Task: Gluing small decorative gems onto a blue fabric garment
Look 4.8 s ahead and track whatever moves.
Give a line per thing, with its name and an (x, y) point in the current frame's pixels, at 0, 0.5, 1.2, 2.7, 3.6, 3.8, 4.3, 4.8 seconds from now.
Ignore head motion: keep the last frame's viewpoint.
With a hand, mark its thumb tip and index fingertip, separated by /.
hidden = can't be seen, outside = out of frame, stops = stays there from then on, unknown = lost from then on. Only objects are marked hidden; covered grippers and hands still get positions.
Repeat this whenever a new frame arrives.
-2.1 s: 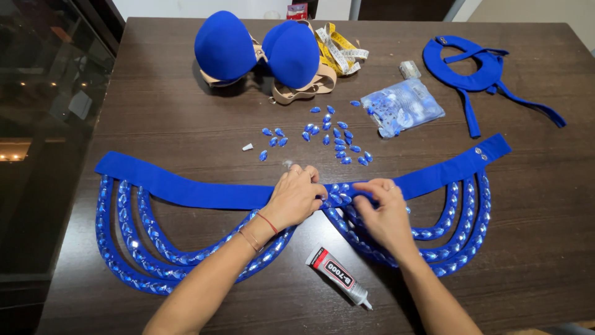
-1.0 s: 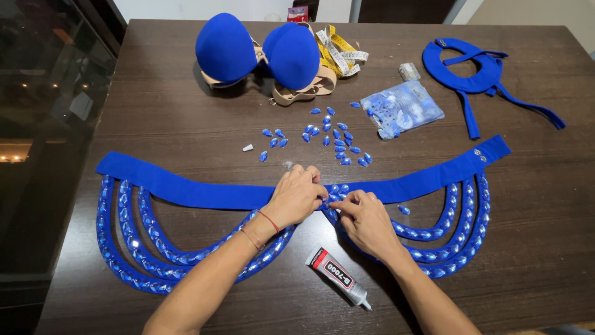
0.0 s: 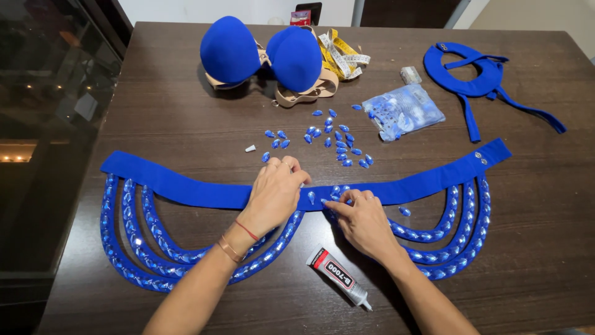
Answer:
B-7000 glue tube: (339, 276) (339, 276) (339, 276) (339, 276) (339, 276) (339, 276) (339, 278) (376, 224)
blue teardrop gem: (404, 212) hidden hidden hidden (330, 193) (328, 198) (307, 195) (310, 226)
left hand: (296, 189)/(303, 185) (301, 200)/(307, 193) (294, 205)/(297, 199) (312, 207)/(313, 201) (335, 200)/(331, 186) (337, 206)/(331, 189) (308, 198)/(308, 187) (312, 230)/(313, 219)
right hand: (341, 217)/(329, 207) (361, 202)/(352, 190) (401, 215)/(404, 211) (410, 226)/(408, 214) (335, 197)/(333, 194) (336, 200)/(335, 192) (333, 290)/(349, 250) (373, 229)/(365, 231)

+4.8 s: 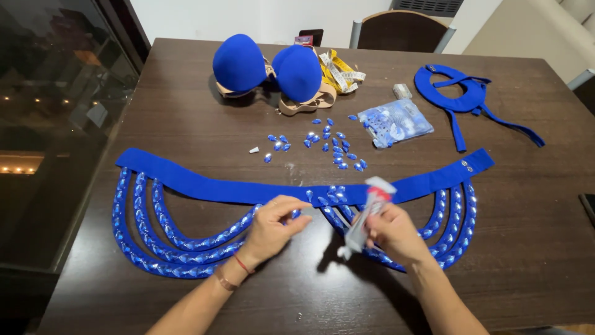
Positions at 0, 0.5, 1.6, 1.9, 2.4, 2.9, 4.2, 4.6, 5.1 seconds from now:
B-7000 glue tube: (367, 216) (375, 225) (373, 233) (375, 236) (379, 235) (380, 240) (327, 272) stops
blue teardrop gem: (307, 211) (321, 225) (321, 226) (322, 226) (322, 228) (321, 229) hidden hidden hidden
left hand: (309, 218)/(310, 208) (321, 233)/(323, 221) (320, 233)/(323, 222) (321, 233)/(324, 221) (322, 235)/(323, 222) (321, 236)/(323, 223) (322, 242)/(321, 233) (332, 250)/(321, 255) (327, 262)/(319, 265)
right hand: (364, 220)/(358, 223) (356, 232)/(363, 221) (351, 235)/(355, 227) (352, 236)/(357, 231) (355, 231)/(361, 228) (356, 237)/(361, 232) (327, 273)/(331, 227) (327, 266)/(331, 253) (333, 271)/(340, 260)

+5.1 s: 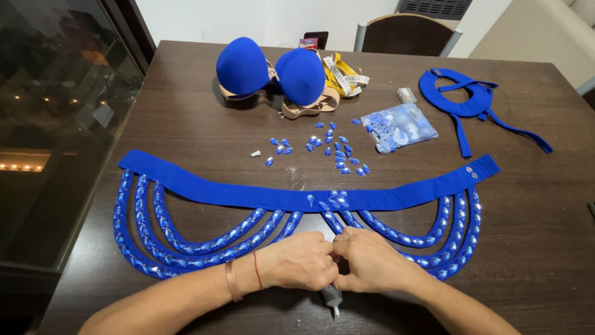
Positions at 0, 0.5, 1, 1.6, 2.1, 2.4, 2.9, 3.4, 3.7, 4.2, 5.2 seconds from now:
left hand: (328, 268)/(319, 271) (327, 255)/(319, 260) (321, 191)/(321, 187) (343, 190)/(330, 187) (343, 192)/(330, 181) (334, 195)/(326, 182) (331, 193)/(326, 185) (331, 194)/(327, 185) (332, 194)/(327, 185) (339, 187)/(326, 179) (289, 251)/(275, 261)
right hand: (333, 278)/(341, 266) (338, 270)/(334, 255) (333, 205)/(340, 195) (336, 195)/(341, 186) (334, 198)/(340, 187) (348, 203)/(358, 187) (362, 209)/(374, 193) (361, 208)/(373, 193) (361, 208)/(373, 193) (363, 205)/(372, 192) (332, 211)/(323, 199)

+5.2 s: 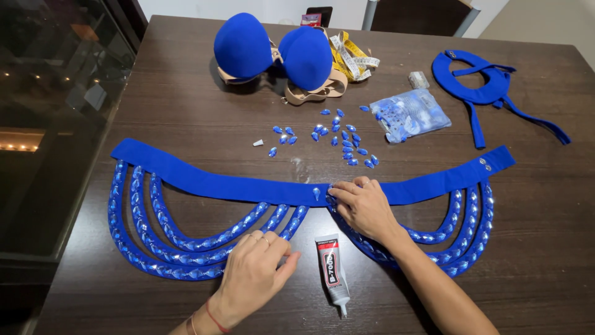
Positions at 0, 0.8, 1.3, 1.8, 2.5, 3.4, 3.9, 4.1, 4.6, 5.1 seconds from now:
B-7000 glue tube: (332, 273) (332, 273) (332, 273) (332, 273) (332, 273) (335, 268) (393, 241) (403, 244) (399, 264) (399, 268)
blue teardrop gem: hidden hidden hidden hidden hidden (298, 252) (329, 247) (334, 242) (339, 247) (338, 248)
left hand: (296, 250)/(282, 261) (293, 247)/(279, 255) (293, 248)/(278, 259) (295, 248)/(278, 260) (330, 278)/(335, 268) (302, 260)/(301, 249) (329, 254)/(330, 244) (335, 250)/(338, 240) (339, 256)/(341, 245) (339, 257)/(340, 245)
right hand: (338, 203)/(329, 192) (344, 187)/(341, 181) (340, 194)/(343, 188) (345, 208)/(351, 199) (337, 272)/(330, 272) (331, 283)/(337, 237) (384, 253)/(389, 233) (382, 248)/(392, 234) (375, 257)/(385, 252) (375, 256)/(384, 256)

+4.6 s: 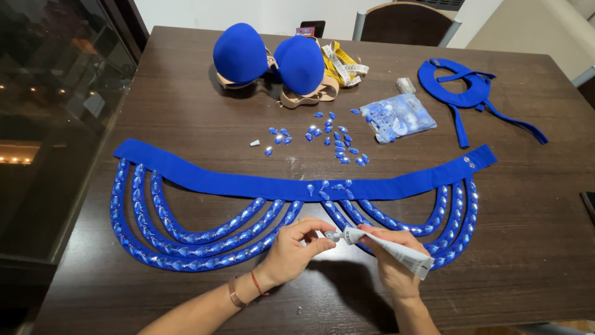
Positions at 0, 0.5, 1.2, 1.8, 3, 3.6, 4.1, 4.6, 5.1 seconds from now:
B-7000 glue tube: (389, 249) (388, 252) (388, 252) (396, 245) (329, 273) stops
blue teardrop gem: (332, 235) (332, 236) (331, 236) (329, 236) (338, 261) (334, 252) (339, 237) (339, 236) (343, 193)
left hand: (333, 244)/(334, 233) (332, 244)/(334, 233) (334, 245)/(334, 234) (331, 243)/(331, 233) (336, 262)/(337, 260) (330, 254)/(335, 257) (331, 242)/(334, 229) (332, 239)/(338, 230) (309, 219)/(311, 204)
right hand: (365, 242)/(375, 236) (366, 241)/(374, 239) (370, 242)/(375, 239) (368, 235)/(377, 230) (349, 264)/(345, 265) (348, 260)/(340, 255) (340, 243)/(344, 232) (340, 243)/(342, 232) (346, 201)/(348, 194)

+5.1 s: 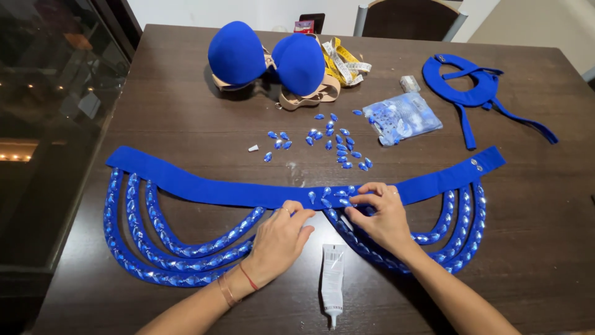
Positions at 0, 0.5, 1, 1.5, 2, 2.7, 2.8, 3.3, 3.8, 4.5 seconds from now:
blue teardrop gem: (339, 194) (339, 194) (339, 194) (339, 194) (339, 194) (339, 194) (339, 192) (336, 186) (328, 238) (299, 260)
left hand: (311, 230)/(312, 214) (315, 238)/(305, 230) (317, 241)/(304, 234) (319, 242)/(303, 237) (319, 242)/(300, 238) (319, 243)/(301, 237) (319, 243)/(301, 237) (321, 242)/(302, 236) (331, 249)/(331, 232) (308, 264)/(308, 254)
right hand: (349, 209)/(351, 202) (339, 208)/(342, 202) (338, 208)/(341, 200) (337, 209)/(340, 200) (362, 195)/(352, 191) (352, 205)/(335, 203) (360, 200)/(339, 196) (337, 193)/(333, 178) (334, 242)/(340, 236) (319, 289)/(342, 252)

